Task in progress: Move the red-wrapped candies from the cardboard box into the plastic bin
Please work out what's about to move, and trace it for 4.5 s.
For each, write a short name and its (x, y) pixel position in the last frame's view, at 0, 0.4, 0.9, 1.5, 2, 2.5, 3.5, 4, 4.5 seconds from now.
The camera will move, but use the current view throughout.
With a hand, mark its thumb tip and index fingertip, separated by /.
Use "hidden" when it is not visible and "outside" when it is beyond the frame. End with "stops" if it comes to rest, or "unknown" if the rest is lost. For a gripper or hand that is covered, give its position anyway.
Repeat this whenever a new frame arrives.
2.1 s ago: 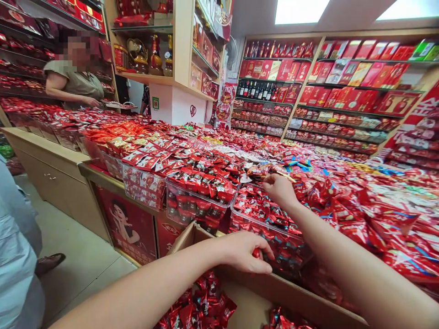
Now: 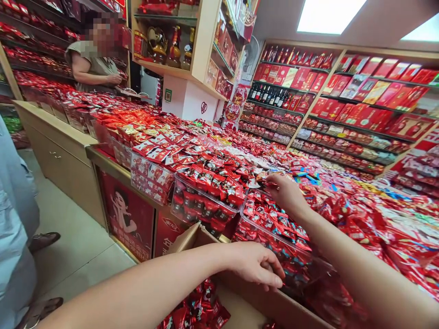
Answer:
red-wrapped candy: (268, 186) (251, 194) (256, 194) hidden hidden hidden hidden hidden hidden
red-wrapped candy: hidden hidden hidden hidden hidden outside (302, 295) (318, 263) (282, 195)
left hand: (284, 290)/(287, 287) (281, 295)/(286, 287) (282, 292)/(288, 286) (280, 294)/(286, 290) (283, 295)/(290, 290) (290, 285)/(293, 286) (324, 326)/(313, 307) (303, 253)/(298, 271) (281, 276)/(289, 273)
right hand: (270, 187)/(265, 182) (257, 194)/(250, 190) (257, 193)/(253, 197) (268, 213)/(262, 205) (214, 262)/(216, 258) outside outside/(312, 322) (325, 287)/(320, 273) (276, 197)/(277, 201)

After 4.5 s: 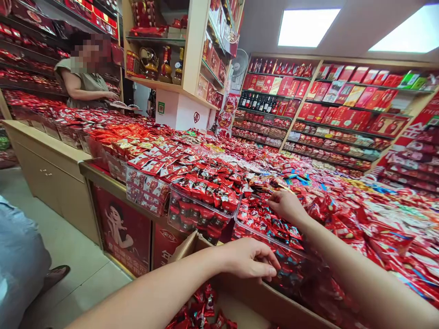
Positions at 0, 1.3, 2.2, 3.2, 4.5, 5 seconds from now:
red-wrapped candy: hidden outside outside (336, 284) hidden hidden
red-wrapped candy: hidden outside (295, 301) (270, 272) (288, 321) (309, 312)
left hand: (274, 276)/(282, 273) outside (334, 327)/(322, 323) (287, 291)/(289, 287) outside/(315, 316) outside/(303, 314)
right hand: (268, 201)/(270, 204) outside outside (346, 301)/(343, 286) (299, 326)/(289, 314) (337, 321)/(317, 318)

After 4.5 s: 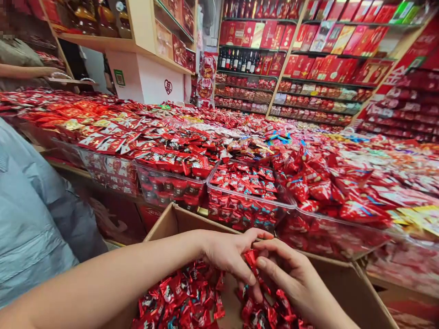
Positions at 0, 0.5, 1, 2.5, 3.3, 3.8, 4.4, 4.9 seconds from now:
red-wrapped candy: (251, 260) (270, 249) (269, 251) (247, 166) hidden hidden hidden hidden
red-wrapped candy: hidden hidden hidden hidden hidden hidden (256, 272) (278, 270)
left hand: (260, 290)/(276, 251) (278, 272)/(266, 252) (276, 271)/(271, 257) (251, 241)/(256, 239) (250, 241)/(255, 239) (254, 245)/(257, 240) (267, 248)/(272, 251) (268, 269)/(268, 273)
right hand: (260, 261)/(254, 254) (291, 250)/(277, 252) (285, 256)/(282, 251) (251, 169)/(250, 170) (250, 176)/(242, 177) unknown

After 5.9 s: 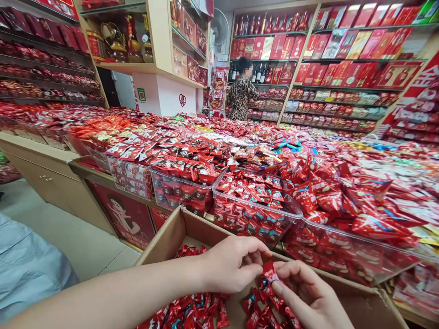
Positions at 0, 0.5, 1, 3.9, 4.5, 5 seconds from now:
red-wrapped candy: (270, 272) (250, 180) (236, 180) hidden hidden hidden
left hand: (263, 272)/(274, 259) (245, 246)/(250, 243) (244, 255)/(248, 248) (247, 251)/(252, 247) (267, 284)/(271, 279) (268, 287)/(272, 263)
right hand: (278, 285)/(278, 279) (249, 182)/(253, 177) (234, 181)/(240, 184) outside (273, 281)/(273, 274) (278, 286)/(283, 289)

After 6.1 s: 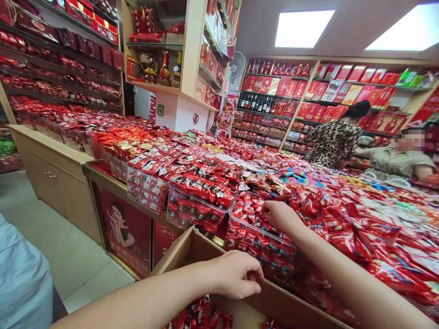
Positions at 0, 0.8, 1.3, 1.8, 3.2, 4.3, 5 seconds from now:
left hand: (260, 293)/(265, 286) (259, 298)/(266, 291) (259, 297)/(265, 289) (258, 296)/(265, 288) (265, 288)/(271, 286) outside/(297, 302) outside/(293, 303)
right hand: (265, 211)/(263, 213) (258, 221)/(250, 216) (256, 223)/(254, 221) (263, 211)/(256, 209) outside outside outside

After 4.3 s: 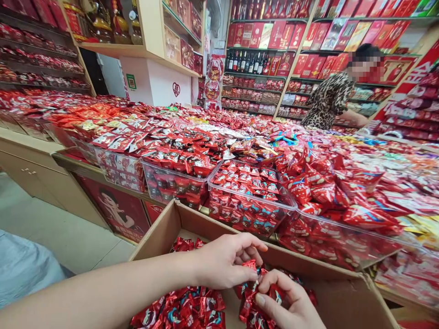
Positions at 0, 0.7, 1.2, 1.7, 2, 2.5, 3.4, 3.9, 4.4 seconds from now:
red-wrapped candy: (250, 269) (253, 273) (252, 272) (245, 214) (229, 164) hidden hidden hidden hidden
red-wrapped candy: (275, 293) (280, 296) (276, 263) (272, 230) (256, 213) (235, 191) (245, 239) (258, 233) hidden
left hand: (259, 281)/(269, 255) (262, 292)/(266, 255) (260, 301)/(266, 252) (239, 220)/(242, 204) (240, 235)/(247, 219) (240, 223)/(241, 200) (257, 249)/(247, 244) (255, 243)/(258, 243) (247, 248)/(253, 251)

